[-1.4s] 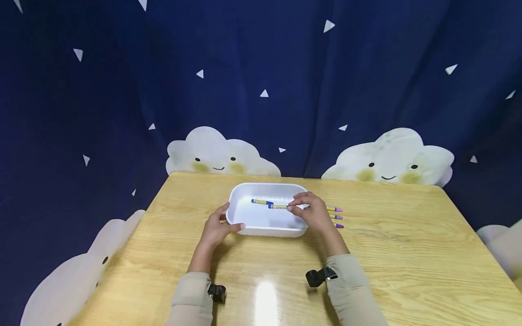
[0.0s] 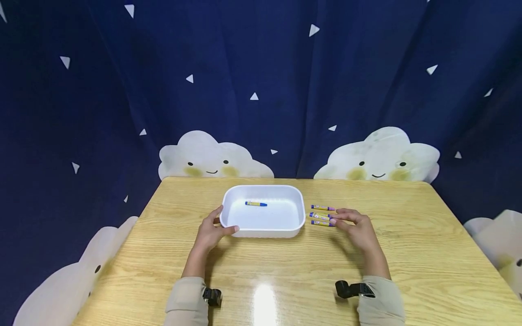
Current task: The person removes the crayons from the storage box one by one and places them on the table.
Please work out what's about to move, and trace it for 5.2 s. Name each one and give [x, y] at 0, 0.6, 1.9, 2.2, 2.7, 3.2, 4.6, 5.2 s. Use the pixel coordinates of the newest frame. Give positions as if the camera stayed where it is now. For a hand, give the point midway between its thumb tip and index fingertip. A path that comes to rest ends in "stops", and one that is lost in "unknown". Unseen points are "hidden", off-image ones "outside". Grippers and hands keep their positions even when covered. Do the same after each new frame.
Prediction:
dark blue crayon with yellow wrapper: [323, 216] [325, 228] [324, 233] stops
right hand: [334, 218] [335, 228] [336, 220] [330, 209] [307, 200] [284, 198] [260, 202] [263, 209]

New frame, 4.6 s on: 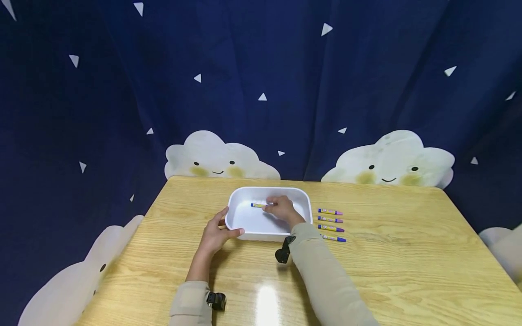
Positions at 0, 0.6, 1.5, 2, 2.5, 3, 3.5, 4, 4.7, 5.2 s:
blue crayon with yellow wrapper: [262, 206] [264, 209] [265, 206] [272, 213] [285, 218] [294, 223] [309, 229] [324, 237] [335, 246] [333, 247]
right hand: [266, 204] [269, 211] [270, 208] [279, 213] [292, 218] [302, 224] [317, 230] [332, 236] [342, 246] [341, 250]

